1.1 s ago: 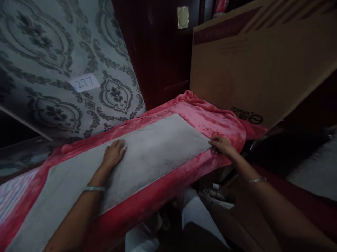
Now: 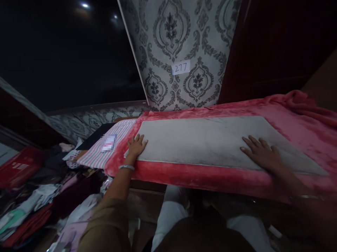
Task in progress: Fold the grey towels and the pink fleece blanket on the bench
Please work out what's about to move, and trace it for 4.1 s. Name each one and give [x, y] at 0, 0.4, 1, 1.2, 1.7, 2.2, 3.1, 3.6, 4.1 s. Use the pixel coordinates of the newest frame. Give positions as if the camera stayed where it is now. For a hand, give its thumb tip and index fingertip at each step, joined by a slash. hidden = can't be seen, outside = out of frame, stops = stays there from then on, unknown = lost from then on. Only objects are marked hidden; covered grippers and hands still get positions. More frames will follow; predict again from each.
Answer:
left hand: [147, 141]/[144, 135] [144, 143]/[139, 137] [140, 145]/[138, 138] [146, 144]/[143, 138] [159, 149]/[157, 140] [176, 140]/[175, 132] [184, 122]/[182, 119] stops
right hand: [241, 147]/[243, 138] [242, 147]/[243, 138] [242, 145]/[243, 137] [238, 144]/[240, 136] [222, 147]/[223, 138] [205, 142]/[202, 133] [196, 123]/[196, 118] [193, 126]/[191, 121] [195, 124]/[194, 120]

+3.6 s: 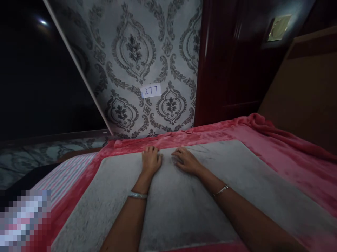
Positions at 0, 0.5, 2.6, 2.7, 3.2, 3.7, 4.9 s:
left hand: [161, 155]/[160, 152] [163, 156]/[162, 152] [118, 157]/[115, 153] [118, 156]/[114, 153] [178, 195]/[177, 177] [180, 195]/[177, 177] [91, 218]/[85, 205]
right hand: [175, 162]/[171, 155] [176, 157]/[175, 151] [227, 143]/[229, 138] [228, 143]/[230, 138] [192, 179]/[189, 165] [275, 169]/[272, 160] [206, 196]/[201, 179]

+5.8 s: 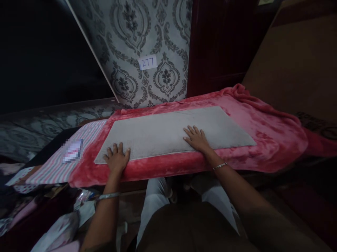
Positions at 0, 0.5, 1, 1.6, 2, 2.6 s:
left hand: [128, 149]/[120, 143] [165, 154]/[168, 149] [167, 152]/[170, 152] [171, 158]/[174, 149] [151, 149]/[148, 140] [115, 149]/[109, 146]
right hand: [184, 137]/[183, 129] [180, 151]/[176, 146] [182, 149]/[179, 149] [177, 150]/[173, 143] [183, 140]/[182, 132] unknown

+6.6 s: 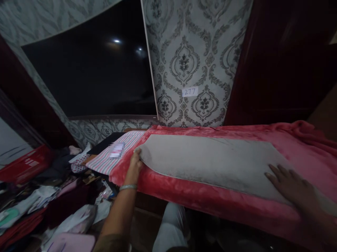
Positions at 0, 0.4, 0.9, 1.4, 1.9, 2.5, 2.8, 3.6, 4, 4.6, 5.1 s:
grey towel: [203, 160] [218, 160] [226, 161] [225, 160] [225, 160] [223, 160] [223, 160] [223, 160] [223, 160] [218, 162] [218, 162]
left hand: [142, 147]/[146, 147] [174, 149]/[176, 147] [184, 158]/[188, 153] [191, 169]/[198, 159] [197, 174]/[203, 163] [203, 177]/[207, 166] [205, 177]/[208, 167] [199, 178]/[205, 169] [197, 177]/[204, 170] [203, 178]/[207, 171] [203, 176]/[207, 171]

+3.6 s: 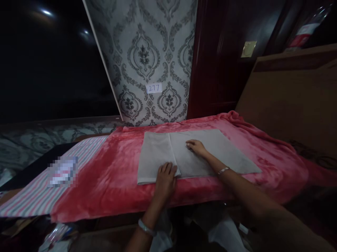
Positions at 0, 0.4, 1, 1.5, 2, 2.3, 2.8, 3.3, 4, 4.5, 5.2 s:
left hand: [172, 177]/[177, 167] [171, 177]/[176, 168] [176, 176]/[179, 168] [176, 174]/[179, 168] [175, 177]/[180, 169] [166, 166]/[170, 161] [161, 168]/[161, 159] [155, 142]/[154, 138] [154, 141]/[155, 138] [153, 143]/[156, 138] [157, 144]/[157, 138]
right hand: [187, 145]/[185, 143] [168, 136]/[169, 138] [169, 135]/[169, 136] [170, 135]/[169, 136] [170, 135]/[169, 136] [164, 134]/[163, 128] [155, 149]/[154, 142] [154, 152]/[152, 146] [157, 146]/[154, 141] [157, 148]/[154, 142] [175, 188]/[163, 179]

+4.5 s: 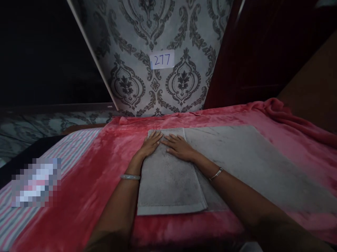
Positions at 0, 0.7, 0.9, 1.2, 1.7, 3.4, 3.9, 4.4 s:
left hand: [159, 142]/[162, 135] [164, 144]/[163, 135] [163, 142]/[163, 134] [181, 139]/[179, 132] [185, 138]/[182, 130] [180, 129]/[177, 129] [180, 129]/[179, 129] [179, 128]/[181, 122]
right hand: [165, 151]/[160, 141] [199, 237]/[177, 215] [200, 228]/[182, 200] [192, 219]/[180, 190] [195, 227]/[182, 192] [197, 236]/[183, 193] [197, 233]/[186, 193] [200, 199]/[189, 189]

